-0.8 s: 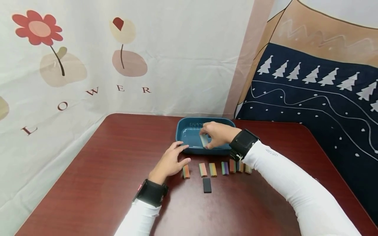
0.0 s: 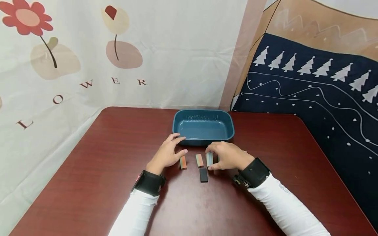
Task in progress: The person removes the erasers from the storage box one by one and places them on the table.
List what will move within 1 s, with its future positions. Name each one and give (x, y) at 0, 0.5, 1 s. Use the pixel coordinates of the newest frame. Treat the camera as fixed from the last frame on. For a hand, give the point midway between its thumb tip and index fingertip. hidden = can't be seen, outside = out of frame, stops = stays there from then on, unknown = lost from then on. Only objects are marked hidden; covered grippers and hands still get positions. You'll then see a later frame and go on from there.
light blue-gray eraser: (210, 160) (211, 169) (213, 173)
right hand: (208, 162) (210, 172) (213, 176)

